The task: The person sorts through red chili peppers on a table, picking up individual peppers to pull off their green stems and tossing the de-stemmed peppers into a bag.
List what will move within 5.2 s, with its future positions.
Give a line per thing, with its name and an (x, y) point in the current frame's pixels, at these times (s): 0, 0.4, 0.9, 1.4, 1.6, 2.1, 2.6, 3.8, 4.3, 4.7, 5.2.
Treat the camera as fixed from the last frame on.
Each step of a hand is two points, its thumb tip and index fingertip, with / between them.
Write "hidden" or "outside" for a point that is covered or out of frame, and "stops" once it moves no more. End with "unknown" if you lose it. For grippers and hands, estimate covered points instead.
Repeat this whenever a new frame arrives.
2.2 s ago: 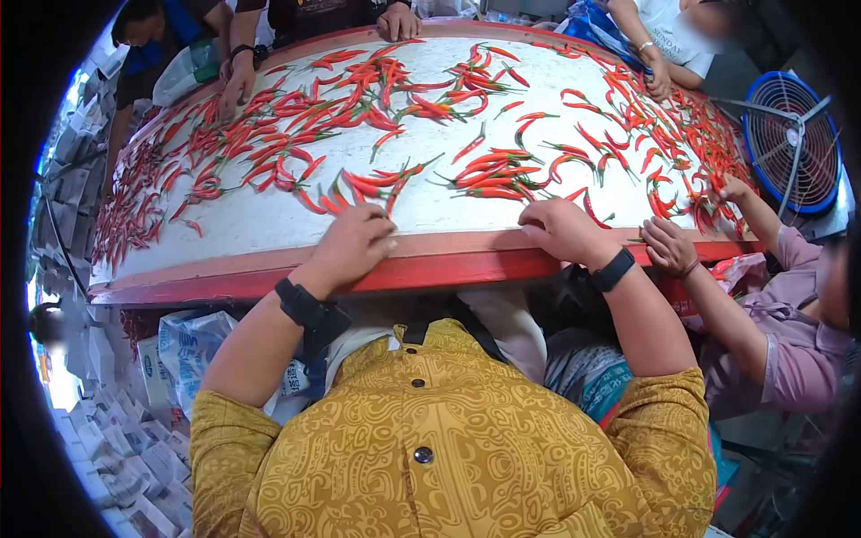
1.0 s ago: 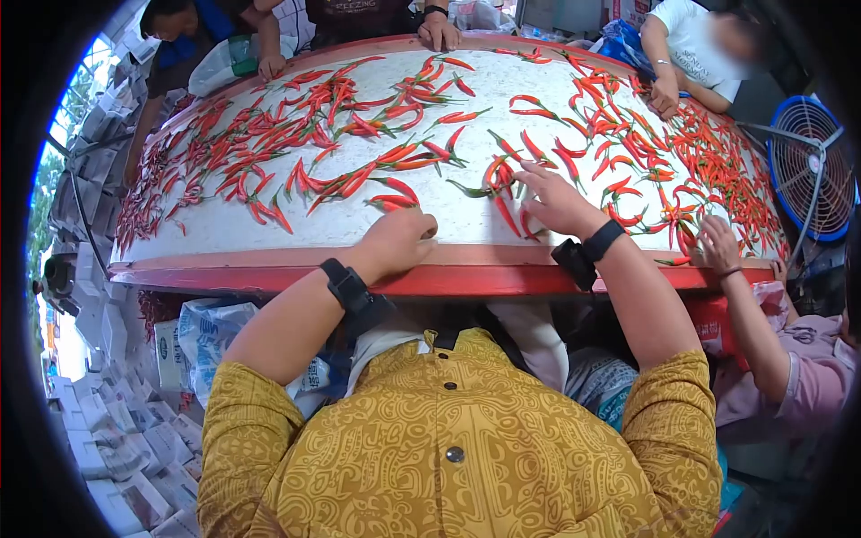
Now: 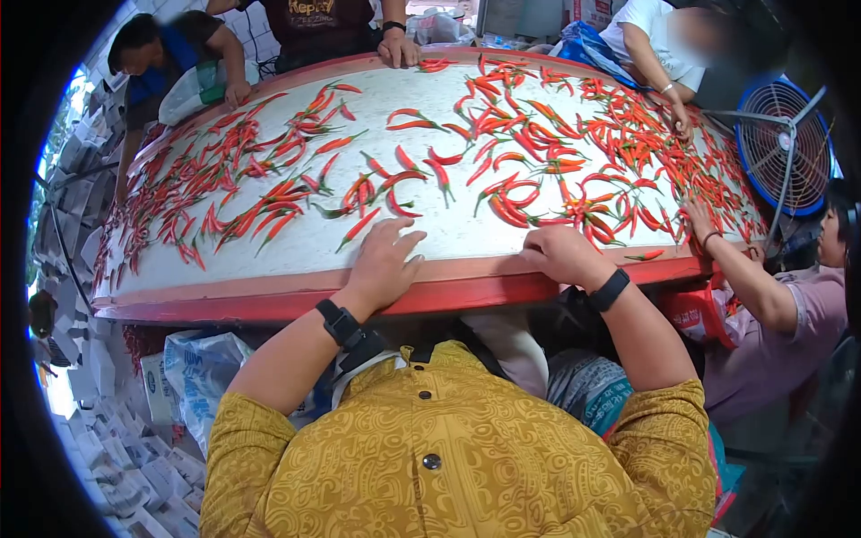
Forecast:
small yellow-orange chili pepper: (564, 190) (564, 190) (571, 193) (563, 194) (565, 200) (600, 187) (581, 220) (698, 232) (670, 205) (693, 180) (638, 170)
left hand: (417, 258)/(421, 231) (469, 260)/(472, 241) (560, 249)/(566, 237) (585, 245)/(594, 230) (600, 248)/(607, 236) (615, 188)/(619, 193) (602, 221)/(594, 219) (706, 234)/(707, 228) (685, 211)/(683, 198) (703, 186)/(702, 177) (656, 176)/(649, 162)
right hand: (526, 253)/(527, 246) (564, 247)/(560, 238) (589, 190)/(588, 190) (580, 203)/(582, 194) (587, 211)/(587, 198) (634, 207)/(633, 203) (687, 245)/(681, 233) (721, 227)/(716, 218) (720, 228)/(712, 212) (743, 247)/(744, 233) (748, 250)/(748, 241)

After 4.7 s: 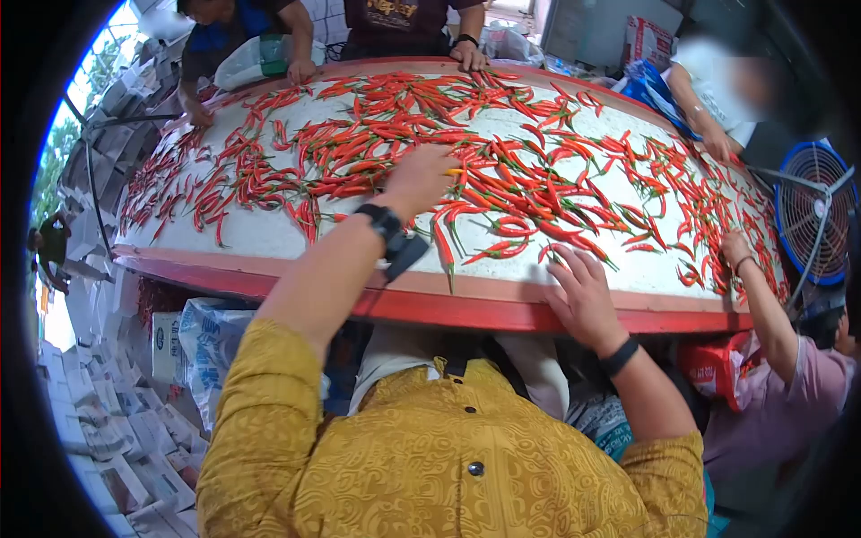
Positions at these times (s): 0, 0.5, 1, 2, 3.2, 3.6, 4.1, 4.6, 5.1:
small yellow-orange chili pepper: (453, 172) (376, 169) (447, 152) (518, 191) hidden hidden hidden hidden hidden
left hand: (451, 178)/(456, 163) (375, 174)/(373, 157) (454, 159)/(449, 147) (527, 201)/(516, 187) (694, 294)/(698, 281) (729, 275)/(733, 261) (705, 248)/(706, 239) (751, 298)/(758, 278) (742, 261)/(740, 249)
right hand: (553, 294)/(554, 266) (603, 306)/(602, 288) (642, 307)/(642, 292) (697, 310)/(698, 298) (739, 297)/(739, 288) (755, 303)/(755, 300) (762, 295)/(763, 281) (752, 282)/(752, 262) (772, 307)/(774, 294)

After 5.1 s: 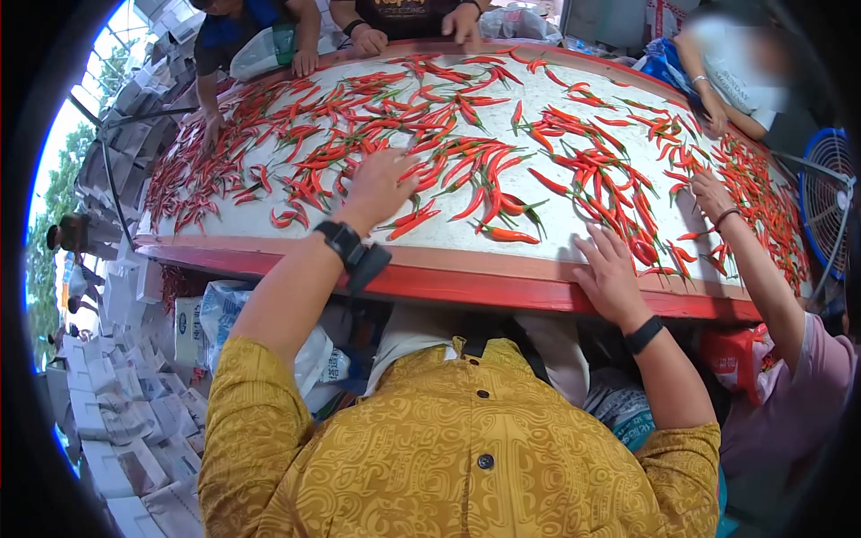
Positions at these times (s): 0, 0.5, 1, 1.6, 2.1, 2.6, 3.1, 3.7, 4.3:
small red chili pepper: hidden hidden hidden hidden hidden hidden hidden (650, 143) (711, 199)
left hand: (412, 179)/(415, 161) (460, 150)/(454, 128) (553, 180)/(549, 151) (644, 252)/(645, 217) (628, 184)/(620, 154) (643, 213)/(644, 184) (664, 228)/(662, 211) (654, 152)/(646, 148) (716, 204)/(708, 197)
right hand: (579, 272)/(581, 242) (626, 280)/(627, 257) (666, 285)/(668, 265) (707, 290)/(709, 272) (729, 291)/(732, 278) (745, 294)/(748, 279) (761, 296)/(763, 285) (773, 298)/(775, 287) (786, 300)/(788, 291)

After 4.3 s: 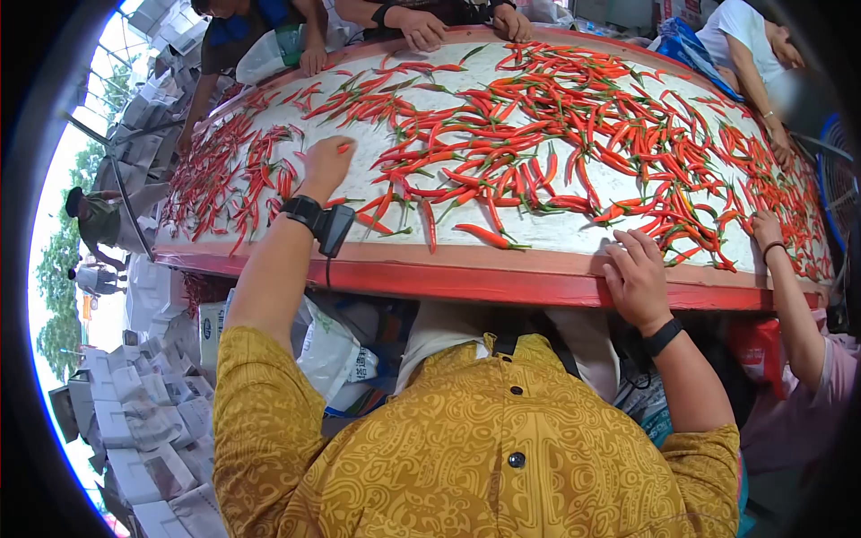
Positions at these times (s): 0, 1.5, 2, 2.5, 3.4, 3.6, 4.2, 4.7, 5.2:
small red chili pepper: (343, 148) (649, 191) hidden hidden hidden hidden hidden hidden hidden
left hand: (354, 149)/(352, 145) (660, 194)/(656, 185) (679, 208)/(675, 197) (664, 166)/(657, 150) (730, 238)/(725, 227) (727, 242)/(723, 230) (755, 210)/(750, 195) (781, 237)/(775, 229) (777, 208)/(774, 201)
right hand: (612, 267)/(614, 247) (732, 278)/(735, 277) (754, 281)/(756, 281) (771, 282)/(772, 283) (795, 285)/(796, 283) (799, 286)/(799, 284) (810, 288)/(811, 288) (817, 289)/(818, 290) (823, 289)/(824, 291)

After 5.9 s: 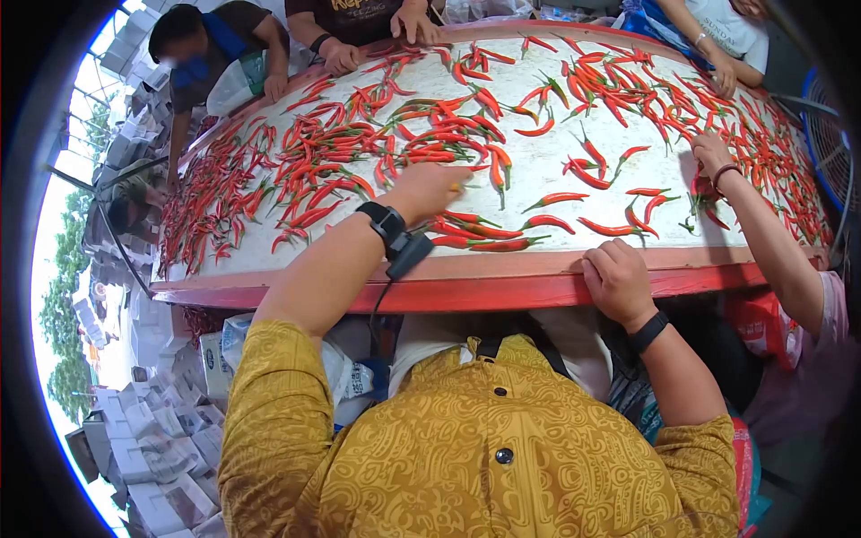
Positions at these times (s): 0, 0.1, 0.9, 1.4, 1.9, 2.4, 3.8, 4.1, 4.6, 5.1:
small yellow-orange chili pepper: hidden hidden hidden hidden (526, 247) (647, 234) hidden hidden hidden hidden
orange-red chili pepper: (496, 172) (496, 172) (496, 172) (493, 127) (529, 239) (647, 236) hidden hidden hidden hidden
green chili stem piece: (687, 225) (687, 225) (687, 225) (687, 225) (687, 225) (687, 225) (687, 225) (687, 225) (725, 264) hidden
left hand: (461, 192)/(467, 175) (430, 168)/(430, 155) (495, 181)/(502, 180) (498, 131)/(499, 136) (541, 251)/(524, 245) (659, 247)/(646, 236) (595, 365)/(576, 364) (692, 227)/(685, 215) (727, 265)/(721, 263) (783, 240)/(776, 230)
right hand: (588, 262)/(595, 266) (603, 261)/(611, 265) (678, 258)/(683, 261) (714, 257)/(717, 257) (741, 254)/(742, 255) (762, 253)/(763, 253) (800, 252)/(801, 251) (805, 251)/(806, 251) (814, 251)/(814, 251) (824, 250)/(824, 247)

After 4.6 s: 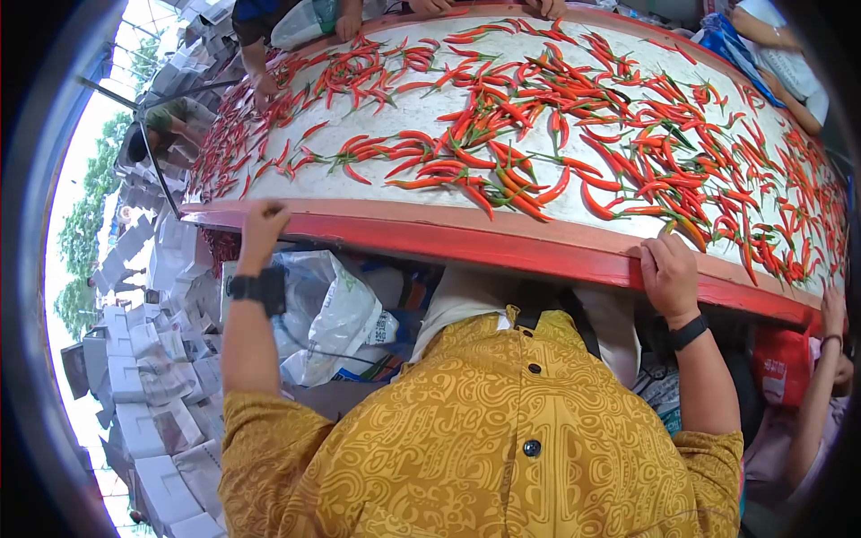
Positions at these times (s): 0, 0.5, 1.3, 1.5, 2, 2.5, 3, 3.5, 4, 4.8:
dark green chili pepper: (683, 139) (683, 139) (683, 139) (683, 139) (683, 139) (683, 139) (733, 119) hidden hidden hidden
left hand: (286, 212)/(286, 210) (429, 194)/(428, 181) (583, 110)/(576, 87) (680, 219)/(690, 192) (659, 116)/(655, 108) (619, 102)/(613, 96) (698, 101)/(697, 95) (688, 237)/(675, 242) (674, 362)/(661, 355) (811, 284)/(809, 272)
right hand: (647, 248)/(649, 248) (702, 260)/(704, 252) (751, 277)/(753, 268) (761, 278)/(763, 272) (783, 286)/(784, 282) (796, 292)/(797, 287) (808, 299)/(810, 293) (820, 304)/(821, 300) (830, 307)/(831, 305) (838, 313)/(839, 312)

